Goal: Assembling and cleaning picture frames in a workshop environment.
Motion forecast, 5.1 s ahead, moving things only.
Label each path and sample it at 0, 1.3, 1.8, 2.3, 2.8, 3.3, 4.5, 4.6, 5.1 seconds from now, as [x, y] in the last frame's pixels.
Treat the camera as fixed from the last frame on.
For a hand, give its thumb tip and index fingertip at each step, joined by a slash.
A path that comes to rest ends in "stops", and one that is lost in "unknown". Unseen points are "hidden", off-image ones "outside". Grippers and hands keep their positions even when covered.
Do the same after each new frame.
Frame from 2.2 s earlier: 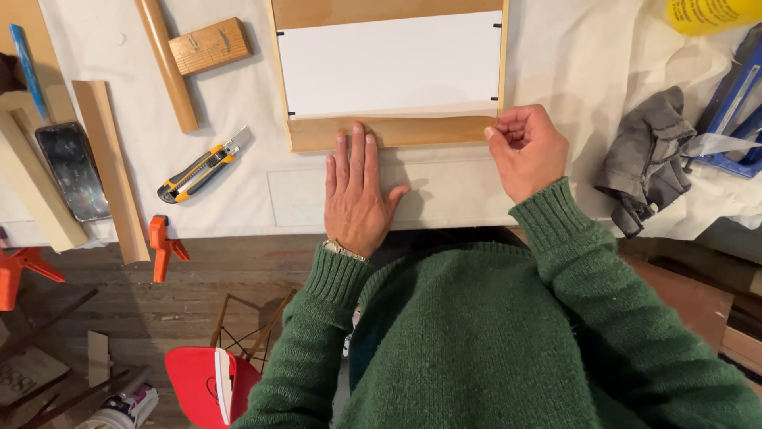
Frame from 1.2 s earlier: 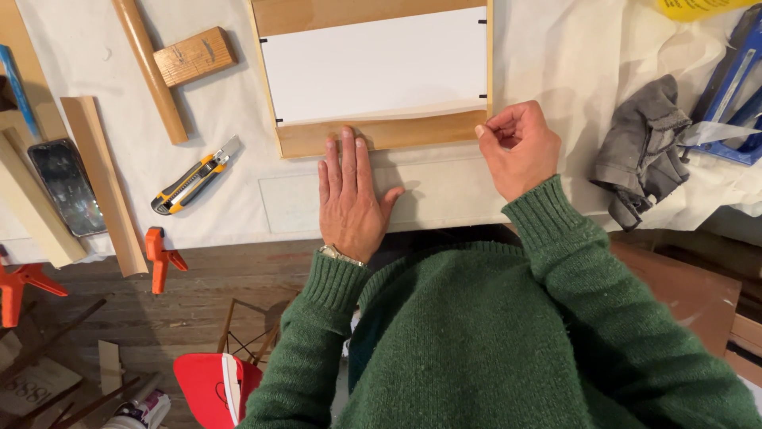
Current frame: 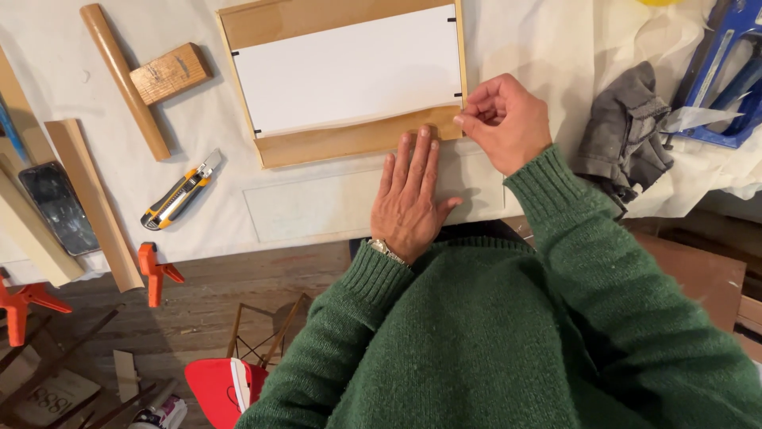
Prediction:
gray cloth: [625, 137] [625, 137] [625, 137] [625, 137] [569, 107] [488, 238] [219, 206] [217, 200] [377, 164]
left hand: [462, 198]/[432, 138] [459, 198]/[427, 137] [386, 205]/[346, 156] [340, 267]/[338, 277] [355, 290]/[344, 281] [344, 293]/[342, 278] [206, 155]/[214, 170] [205, 151]/[212, 167] [193, 146]/[202, 161]
right hand: [460, 117]/[476, 101] [456, 126]/[477, 112] [456, 121]/[476, 110] [481, 119]/[495, 105] [564, 133]/[588, 117] [449, 216]/[454, 198] [231, 207]/[234, 195] [233, 203]/[233, 195] [370, 170]/[375, 160]

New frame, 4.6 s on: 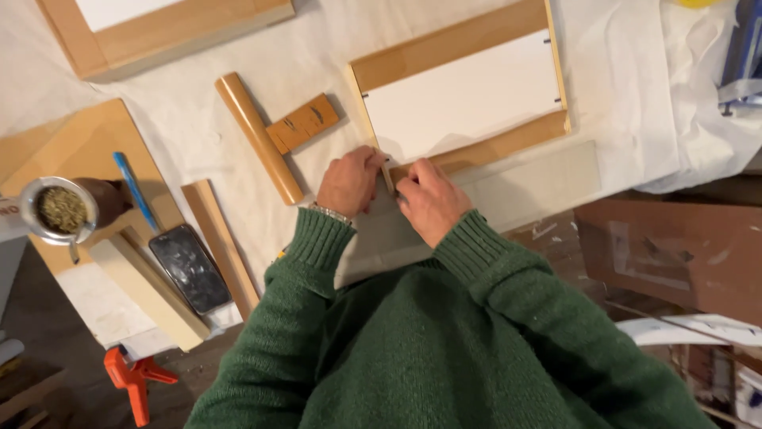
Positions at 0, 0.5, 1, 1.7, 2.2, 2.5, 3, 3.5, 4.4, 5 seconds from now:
gray cloth: [401, 194] [534, 146] [554, 146] [469, 157] [465, 163] [470, 147] [540, 125] [406, 172] [393, 198] [649, 112]
left hand: [381, 152]/[379, 170] [370, 148]/[369, 165] [369, 144]/[367, 165] [371, 149]/[367, 169] [374, 149]/[369, 171] [374, 149]/[368, 172] [372, 154]/[362, 167] [368, 155]/[362, 175] [366, 149]/[361, 167] [372, 139]/[370, 153]
right hand: [401, 201]/[404, 192] [521, 154]/[524, 144] [544, 153]/[547, 130] [478, 154]/[477, 139] [484, 145]/[490, 134] [475, 151]/[487, 128] [537, 128]/[548, 112] [426, 172]/[439, 160] [396, 207]/[396, 190] [651, 124]/[665, 96]

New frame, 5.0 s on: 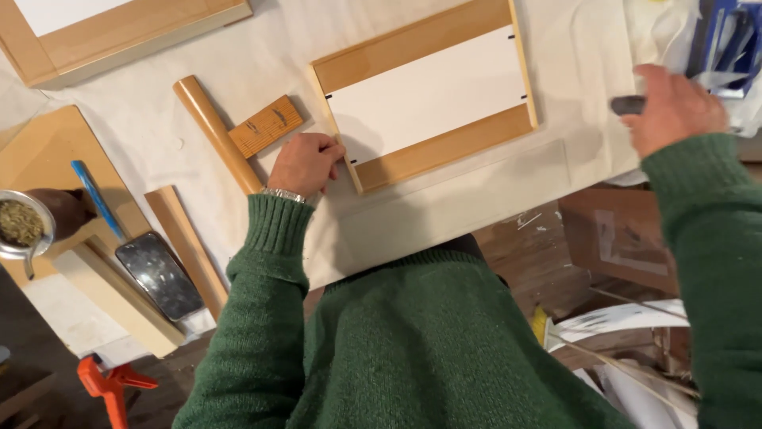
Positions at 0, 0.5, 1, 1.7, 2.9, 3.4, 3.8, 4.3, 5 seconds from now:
narrow wooden picture frame with white backing: [425, 95] [465, 102] [466, 128] [471, 69] [464, 107] stops
gray cloth: [629, 106] [703, 120] stops
short brown paper tape strip: [218, 136] [218, 136] [218, 136] [218, 136] [242, 161] [301, 124] [485, 234] [488, 260] [482, 230]
left hand: [342, 150]/[342, 163] [361, 131]/[363, 136] [468, 211]/[468, 212] [549, 164]/[536, 168] [316, 355]/[336, 345] [318, 343]/[337, 337] [377, 319]/[373, 309] [432, 285]/[432, 281] [449, 243]/[436, 247]
right hand: [626, 120]/[640, 92] [578, 99]/[597, 67] [511, 37]/[533, 28] [488, 5]/outside [270, 224]/[263, 226] [301, 150]/[297, 145] [535, 221]/[542, 218] [554, 252]/[541, 252] outside

